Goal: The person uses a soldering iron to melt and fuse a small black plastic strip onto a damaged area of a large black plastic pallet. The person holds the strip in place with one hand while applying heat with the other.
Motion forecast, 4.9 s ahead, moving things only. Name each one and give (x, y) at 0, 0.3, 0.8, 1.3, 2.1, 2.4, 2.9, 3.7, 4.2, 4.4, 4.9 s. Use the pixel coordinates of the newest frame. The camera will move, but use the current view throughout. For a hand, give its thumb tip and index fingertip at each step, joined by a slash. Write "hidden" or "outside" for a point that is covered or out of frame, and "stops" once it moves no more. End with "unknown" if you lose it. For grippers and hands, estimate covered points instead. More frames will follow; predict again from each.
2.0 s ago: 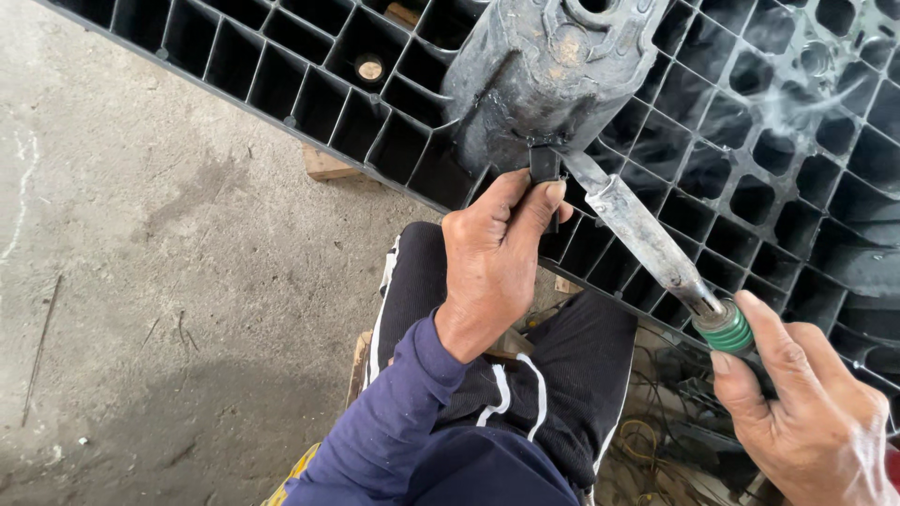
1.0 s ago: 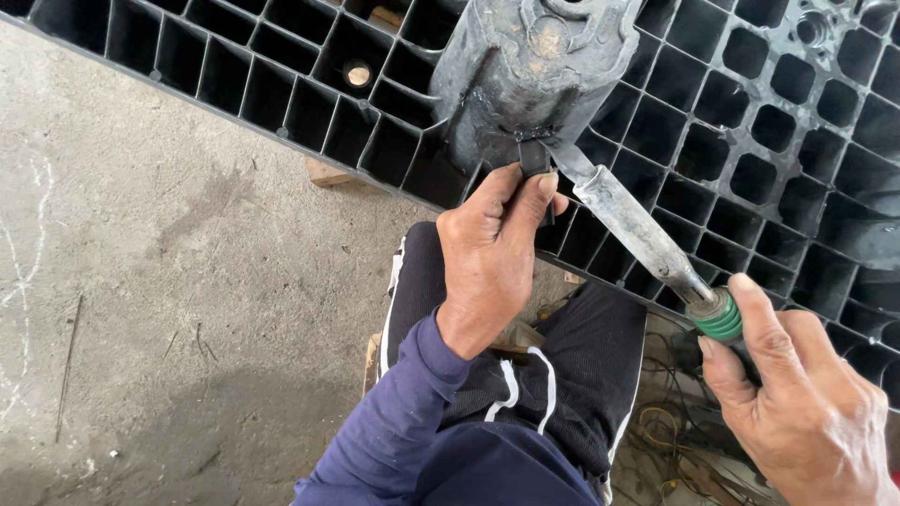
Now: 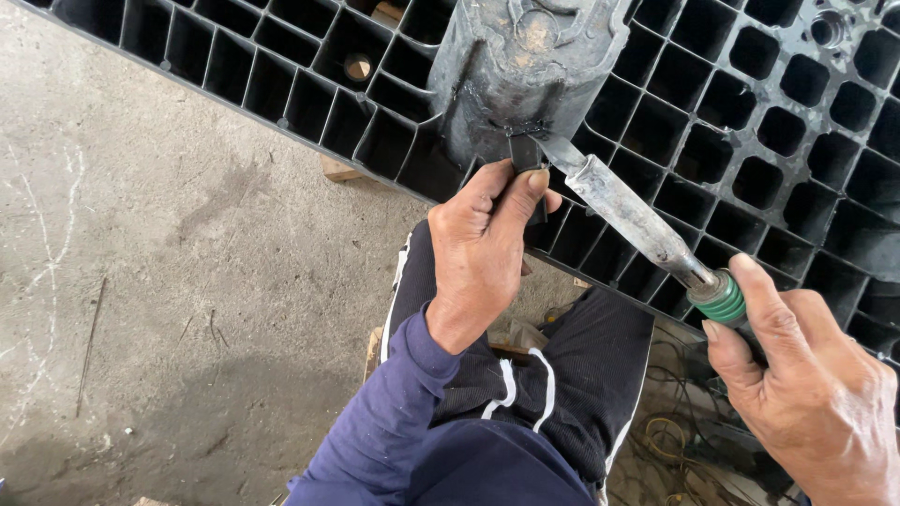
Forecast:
soldering iron with green grip: (667, 250) (670, 250) (668, 248) (666, 257) (669, 251) (666, 253) (676, 267) (686, 226) (598, 313) (568, 300) (532, 281)
small black plastic strip: (526, 155) (527, 155) (526, 155) (527, 161) (528, 159) (525, 164) (379, 97) (446, 107) (485, 77) outside outside
left hand: (541, 175)/(546, 167) (541, 178)/(545, 169) (538, 179)/(545, 170) (541, 177)/(547, 174) (539, 182)/(544, 176) (536, 191)/(542, 188) (398, 119)/(379, 111) (460, 145)/(443, 162) (503, 94)/(505, 77) outside outside/(521, 15)
right hand: (708, 325)/(744, 258) (708, 324)/(746, 257) (709, 319)/(743, 253) (701, 323)/(733, 265) (706, 320)/(737, 260) (703, 323)/(734, 260) (674, 371)/(665, 312) (646, 310)/(664, 270) (568, 377)/(572, 334) (547, 373)/(540, 337) (527, 356)/(503, 329)

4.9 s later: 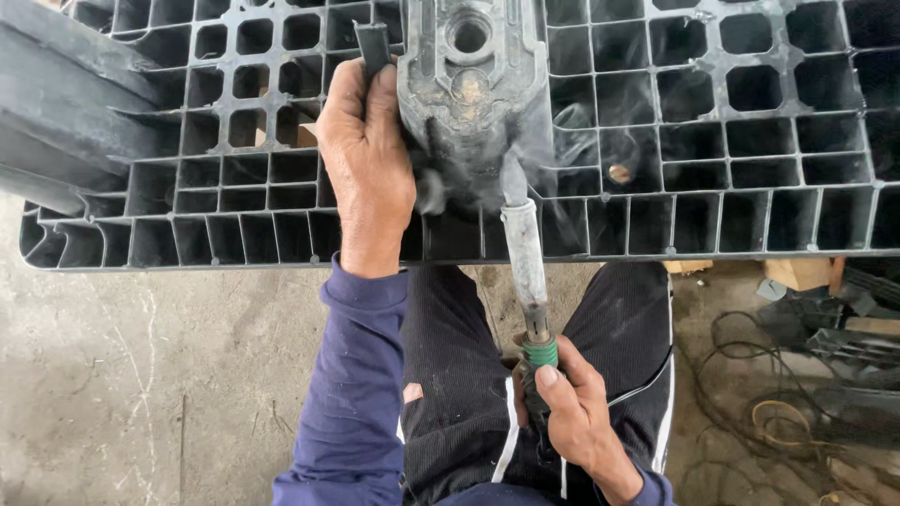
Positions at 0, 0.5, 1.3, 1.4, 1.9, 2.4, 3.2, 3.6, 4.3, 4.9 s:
soldering iron with green grip: (532, 292) (525, 291) (515, 300) (517, 301) (515, 301) (516, 302) (523, 300) (506, 313) (514, 310) (545, 299)
small black plastic strip: (374, 48) (372, 42) (361, 62) (363, 62) (363, 63) (365, 68) stops
left hand: (385, 68)/(401, 81) (384, 61)/(401, 71) (383, 82)/(386, 66) (384, 82)/(389, 66) (386, 83)/(390, 66) (385, 86)/(388, 69) (381, 87)/(386, 70) (381, 87)/(382, 69) (382, 88)/(385, 69) (376, 90)/(381, 75)
right hand: (545, 369)/(520, 347) (532, 365)/(509, 346) (524, 367)/(502, 351) (522, 366)/(502, 350) (520, 368)/(501, 354) (523, 369)/(498, 354) (526, 372)/(507, 361) (520, 378)/(485, 370) (515, 376)/(506, 364) (553, 369)/(560, 335)

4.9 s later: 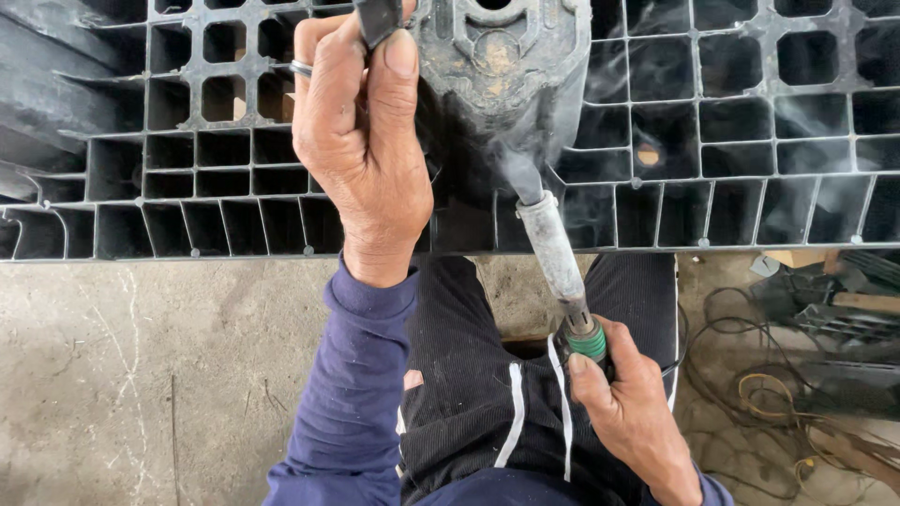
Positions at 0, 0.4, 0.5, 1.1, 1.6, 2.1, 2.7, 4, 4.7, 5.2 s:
soldering iron with green grip: (565, 282) (586, 279) (590, 277) (637, 278) (637, 253) (652, 256) (669, 245) (663, 250) (645, 278) (649, 265)
small black plastic strip: (378, 20) (373, 26) (367, 26) (428, 221) (449, 203) (436, 188) (444, 188) (452, 191) stops
left hand: (400, 43)/(404, 24) (396, 54)/(397, 32) (385, 50)/(387, 30) (433, 234)/(424, 215) (449, 214)/(437, 195) (432, 189)/(426, 174) (437, 193)/(430, 174) (443, 196)/(437, 181) (445, 198)/(439, 183) (450, 198)/(444, 186)
right hand: (574, 357)/(580, 320) (602, 355)/(617, 317) (612, 357)/(626, 317) (675, 369)/(700, 297) (673, 336)/(702, 267) (694, 343)/(721, 262) (699, 320)/(731, 254) (707, 329)/(737, 251) (697, 357)/(708, 289) (696, 338)/(716, 271)

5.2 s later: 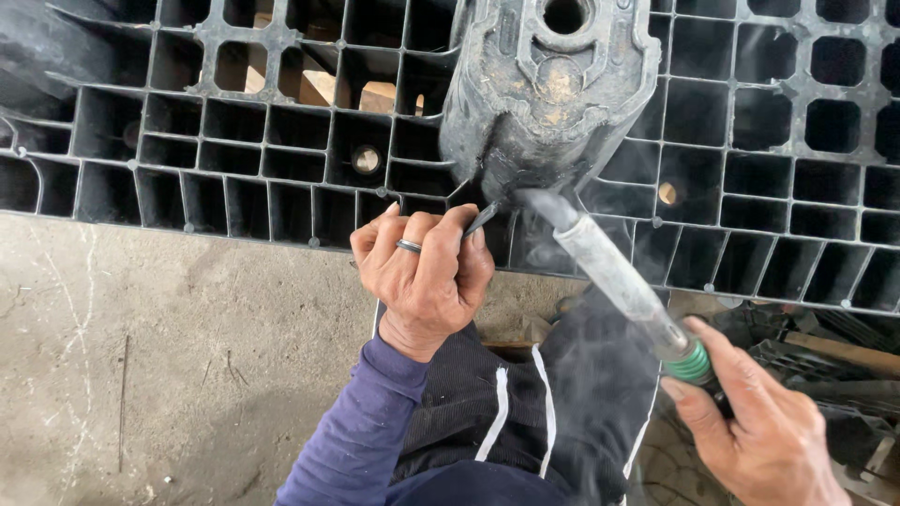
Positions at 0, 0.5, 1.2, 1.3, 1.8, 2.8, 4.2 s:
soldering iron with green grip: (640, 306) (670, 286) (593, 309) (592, 306) (648, 310) (634, 309) (628, 305)
right hand: (674, 383)/(702, 323) (707, 361)/(740, 302) (613, 389)/(645, 333) (614, 386)/(648, 331) (650, 387)/(683, 336) (643, 381)/(677, 330) (646, 381)/(678, 328)

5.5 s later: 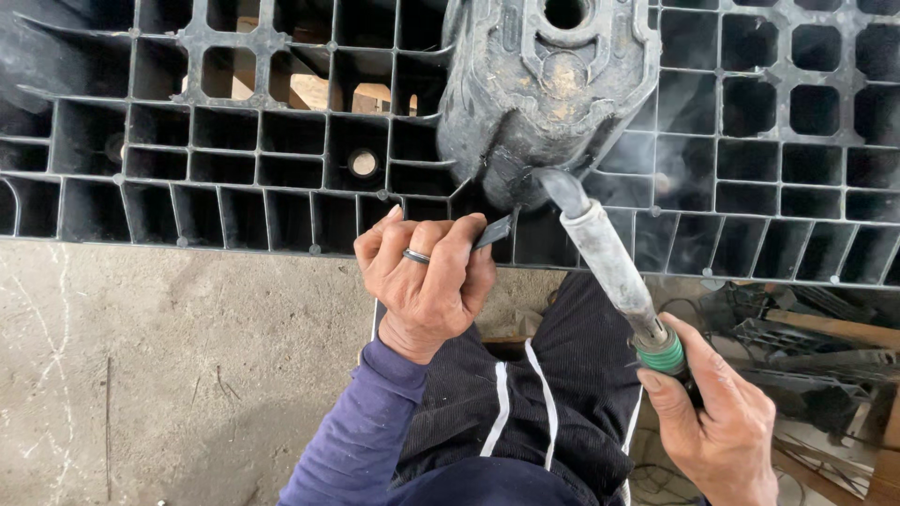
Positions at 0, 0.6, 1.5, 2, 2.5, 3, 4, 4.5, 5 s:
soldering iron with green grip: (630, 297) (635, 293) (546, 314) (543, 309) stops
small black plastic strip: (492, 233) (495, 237) (500, 245) (505, 240) (503, 212) (508, 214) stops
left hand: (485, 236)/(474, 215) (486, 237)/(478, 216) (504, 242)/(491, 229) (515, 242)/(498, 231) (514, 212)/(500, 211) stops
right hand: (643, 365)/(674, 317) (664, 360)/(696, 307) (565, 393)/(548, 350) (561, 387)/(533, 352) (567, 392)/(519, 367) (563, 392)/(530, 361) (567, 384)/(515, 365) (558, 386)/(525, 354) (562, 386)/(526, 360)

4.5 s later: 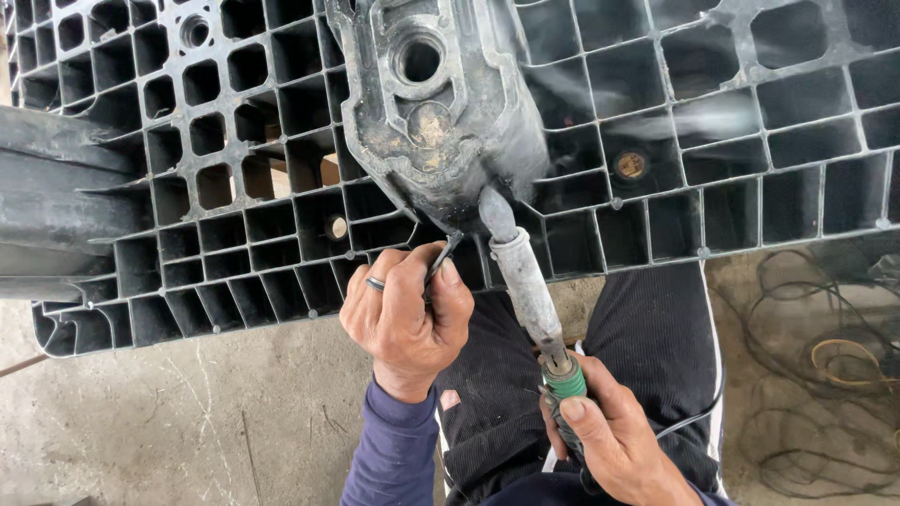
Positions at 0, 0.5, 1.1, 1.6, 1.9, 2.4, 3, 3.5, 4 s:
soldering iron with green grip: (540, 322) (546, 320) (570, 308) (559, 313) (559, 318) (550, 318) (554, 314) (562, 327) (573, 305)
right hand: (571, 397)/(543, 366) (579, 397)/(548, 371) (578, 386)/(590, 338) (596, 389)/(568, 351) (605, 389)/(561, 362) (587, 395)/(560, 354) (593, 392)/(555, 359) (588, 405)/(576, 359) (575, 381)/(598, 333)

